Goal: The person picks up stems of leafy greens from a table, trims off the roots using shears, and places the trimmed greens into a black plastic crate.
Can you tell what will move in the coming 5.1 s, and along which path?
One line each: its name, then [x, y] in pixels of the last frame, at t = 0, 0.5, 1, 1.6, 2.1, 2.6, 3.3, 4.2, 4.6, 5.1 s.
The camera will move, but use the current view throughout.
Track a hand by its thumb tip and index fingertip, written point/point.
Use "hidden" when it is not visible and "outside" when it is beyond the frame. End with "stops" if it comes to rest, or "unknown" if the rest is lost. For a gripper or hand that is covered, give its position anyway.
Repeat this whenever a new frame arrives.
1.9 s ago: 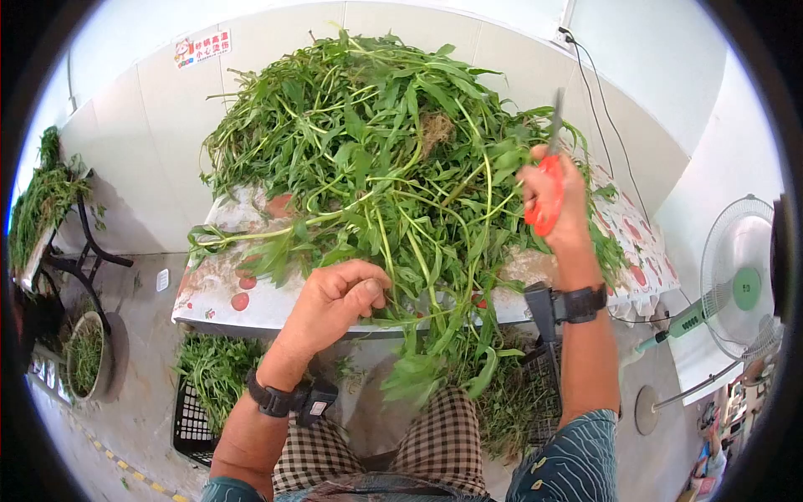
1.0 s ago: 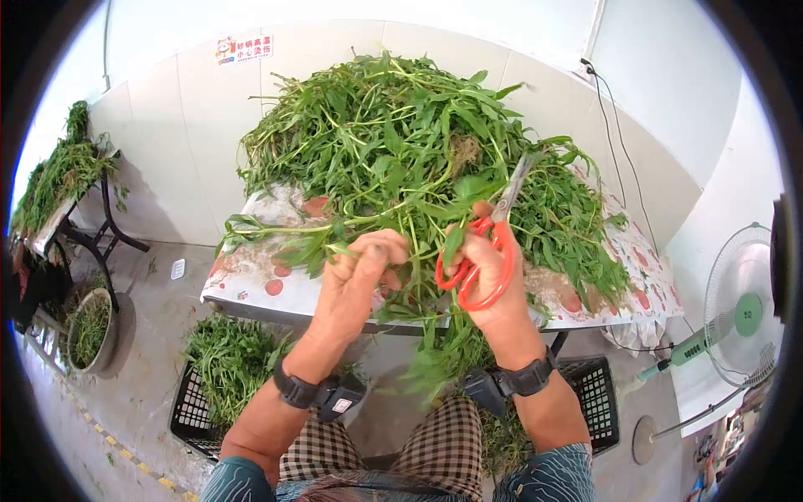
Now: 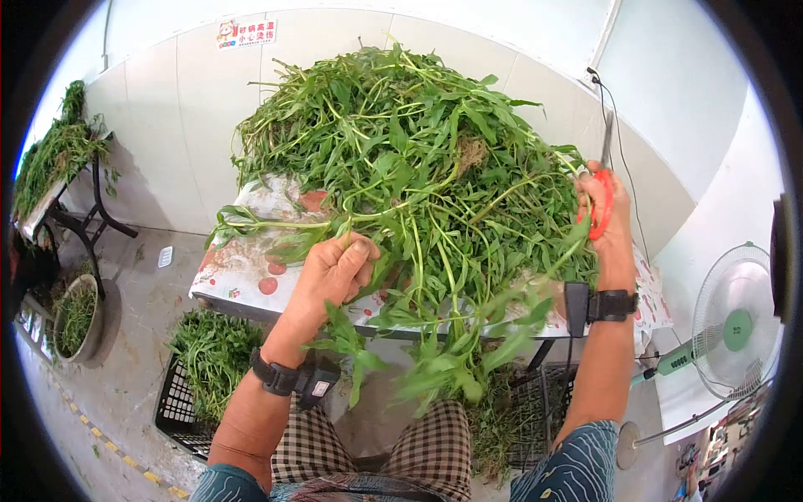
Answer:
red-handled shears: [602, 182] [560, 189] [542, 196] [663, 181] [533, 194] [574, 213] [474, 228] [460, 324] [474, 342] [476, 345]
small bunch of leafy sprigs: [345, 316] [348, 321] [345, 317] [343, 316] [339, 318] [340, 319] [344, 338] stops
long branching leafy stem: [512, 191] [512, 191] [533, 181] [658, 133] [444, 153] [497, 98] [407, 184] [400, 194] [402, 196] [403, 200]
left hand: [366, 240]/[375, 259] [370, 245]/[378, 258] [366, 247]/[376, 259] [368, 244]/[376, 258] [364, 243]/[374, 258] [366, 245]/[375, 261] [389, 268]/[400, 246] [393, 269]/[398, 255] [395, 268]/[396, 253] [391, 277]/[400, 258]
right hand: [581, 178]/[586, 164] [543, 186]/[544, 179] [531, 189]/[540, 183] [649, 170]/[647, 143] [518, 203]/[508, 170] [566, 209]/[548, 196] [463, 230]/[448, 207] [477, 323]/[434, 311] [491, 342]/[451, 334] [466, 351]/[457, 335]

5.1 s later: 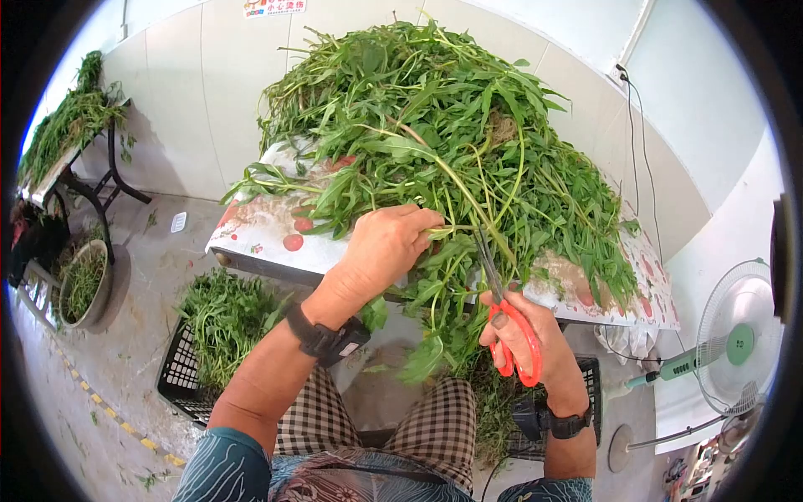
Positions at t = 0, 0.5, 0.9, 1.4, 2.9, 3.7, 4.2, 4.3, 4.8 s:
red-handled shears: [504, 314] [504, 310] [567, 277] [571, 234] [574, 304] [542, 315] [535, 324] [533, 323] [545, 301]
small bunch of leafy sprigs: [374, 301] [372, 301] [371, 299] [369, 285] [368, 249] [366, 246] [366, 255] stops
long branching leafy stem: [442, 163] [439, 164] [439, 169] [472, 137] [444, 201] [416, 203] [431, 214] stops
left hand: [422, 241]/[433, 222] [424, 241]/[436, 224] [431, 233]/[428, 222] [429, 233]/[429, 226] [415, 215]/[415, 209] [416, 211]/[420, 200] [426, 226]/[435, 214] [429, 230]/[437, 223] [431, 234]/[443, 197]
right hand: [496, 318]/[485, 304] [493, 315]/[485, 298] [535, 280]/[549, 255] [554, 225]/[561, 206] [564, 312]/[561, 289] [523, 321]/[521, 297] [519, 328]/[525, 297] [517, 327]/[522, 297] [530, 303]/[527, 284]

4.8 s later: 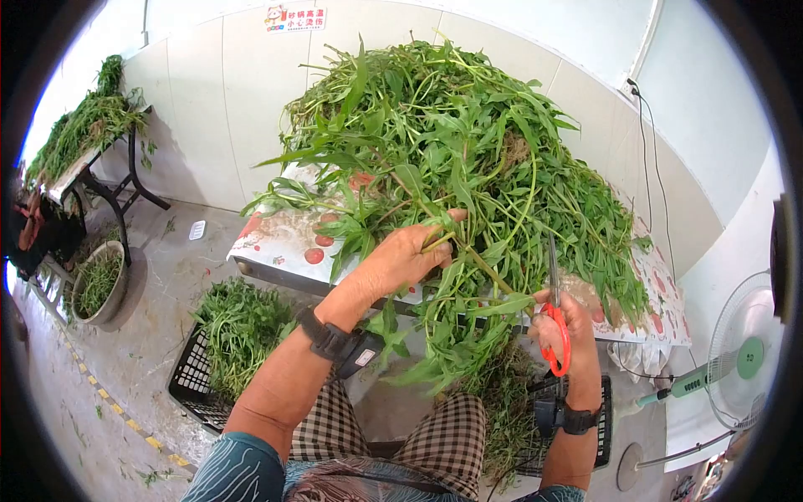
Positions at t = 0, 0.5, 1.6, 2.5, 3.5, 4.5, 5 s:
red-handled shears: [555, 316] [567, 296] [598, 296] [584, 297] [582, 304] [569, 301] [560, 301]
small bunch of leafy sprigs: [385, 270] [384, 268] [389, 264] [393, 269] [397, 269] [396, 280] [344, 296]
long branching leafy stem: [449, 233] [450, 235] [470, 219] [461, 247] [462, 243] [466, 242] [452, 235]
left hand: [447, 252]/[458, 216] [439, 247]/[451, 221] [428, 231]/[441, 222] [428, 244]/[430, 230] [435, 244]/[440, 229] [448, 256]/[451, 253] [368, 204]/[382, 201]
right hand: [539, 318]/[537, 300] [552, 294]/[556, 277] [588, 289]/[587, 274] [576, 293]/[573, 274] [574, 295]/[572, 280] [572, 286]/[561, 273] [565, 286]/[555, 274]

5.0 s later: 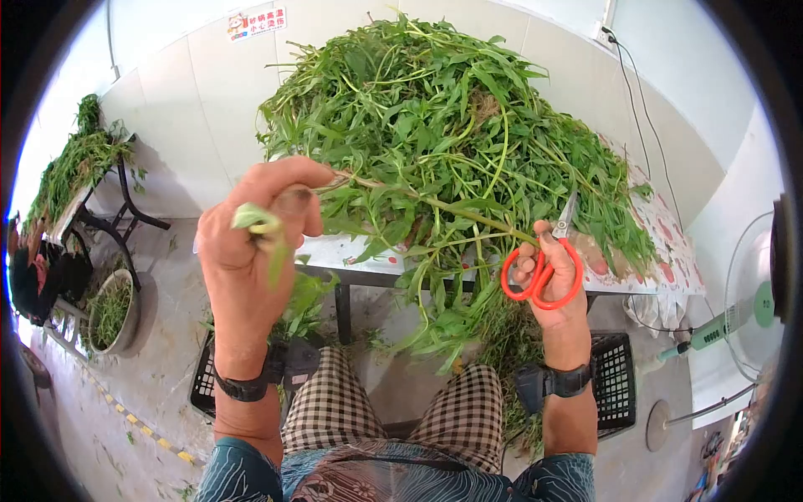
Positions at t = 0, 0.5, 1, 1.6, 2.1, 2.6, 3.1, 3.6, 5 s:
red-handled shears: [550, 254] [555, 262] [575, 262] [576, 262] [575, 264] [596, 259] [570, 322] [533, 306] [530, 306]
small bunch of leafy sprigs: [286, 264] [242, 250] [317, 250] [332, 254] [334, 253] [345, 219] [361, 221] [361, 225] [369, 235]
long branching leafy stem: [420, 198] [424, 204] [424, 211] [424, 213] [419, 215] [430, 190] [440, 198] [441, 203] [451, 225]
left hand: [291, 172]/[313, 168] [206, 166]/[233, 154] [379, 246]/[396, 227] [399, 242]/[416, 222] [407, 234]/[423, 209] [410, 199]/[420, 178] [415, 203]/[419, 185] [415, 211]/[421, 192] [434, 231]/[443, 213]
right hand: [552, 236]/[540, 226] [554, 245]/[547, 235] [569, 248]/[566, 234] [567, 250]/[567, 234] [566, 253]/[562, 234] [592, 242]/[586, 229] [576, 301]/[541, 294] [521, 308]/[513, 289] [519, 308]/[510, 295]

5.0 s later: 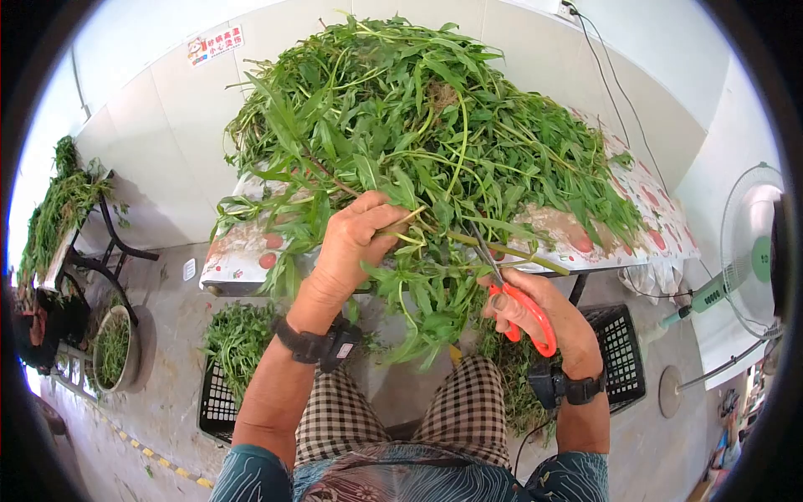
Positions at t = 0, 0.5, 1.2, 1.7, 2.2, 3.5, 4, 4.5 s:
red-handled shears: [508, 296] [502, 296] [497, 287] [569, 269] [515, 239] [425, 313] [427, 297] [420, 300]
small bunch of leafy sprigs: [333, 245] [331, 246] [331, 247] [330, 250] [279, 190] [230, 356] [357, 364] [370, 375]
long branching leafy stem: [414, 223] [412, 223] [413, 225] [413, 233] [322, 204] [363, 339] [388, 336] [393, 343]
left hand: [398, 232]/[404, 212] [396, 230]/[401, 210] [396, 230]/[403, 211] [400, 241]/[406, 215] [270, 153]/[267, 134] [250, 368]/[255, 347] [363, 319]/[376, 311] [395, 336]/[411, 327]
right hand: [494, 300]/[487, 287] [485, 314]/[488, 293] [481, 291]/[478, 286] [548, 267]/[552, 247] [517, 248]/[515, 220] [415, 333]/[395, 289] [407, 322]/[402, 273] [403, 309]/[400, 276]

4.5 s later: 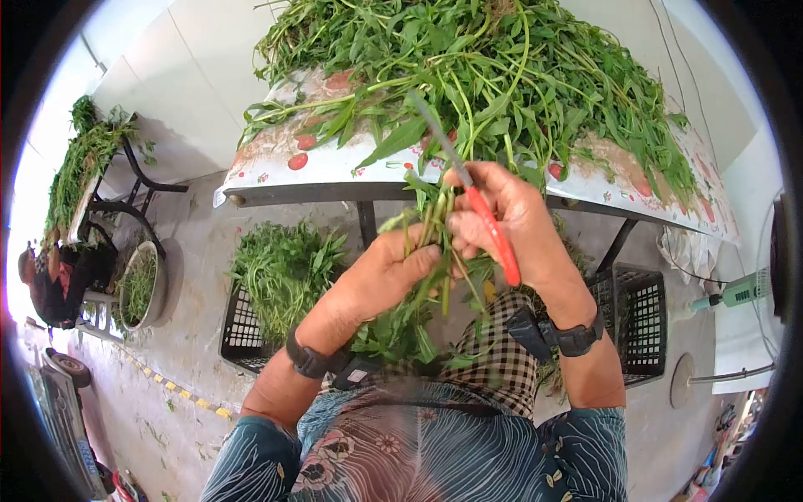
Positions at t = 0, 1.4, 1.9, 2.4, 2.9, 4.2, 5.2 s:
red-handled shears: [477, 207] [540, 272] [517, 281] [509, 287] [469, 275] [488, 254] [632, 167]
small bunch of leafy sprigs: [408, 295] [356, 296] [344, 293] [345, 290] [383, 308] [378, 302] [246, 271]
left hand: [443, 248]/[461, 241] [334, 230]/[354, 224] [304, 222]/[325, 239] [312, 222]/[333, 234] [423, 317]/[419, 305] [364, 280]/[366, 262] [200, 278]/[202, 273]
right hand: [457, 215]/[454, 178] [530, 282]/[525, 243] [489, 292]/[498, 262] [479, 299]/[489, 267] [440, 290]/[452, 236] [458, 259]/[468, 216] [637, 137]/[625, 124]

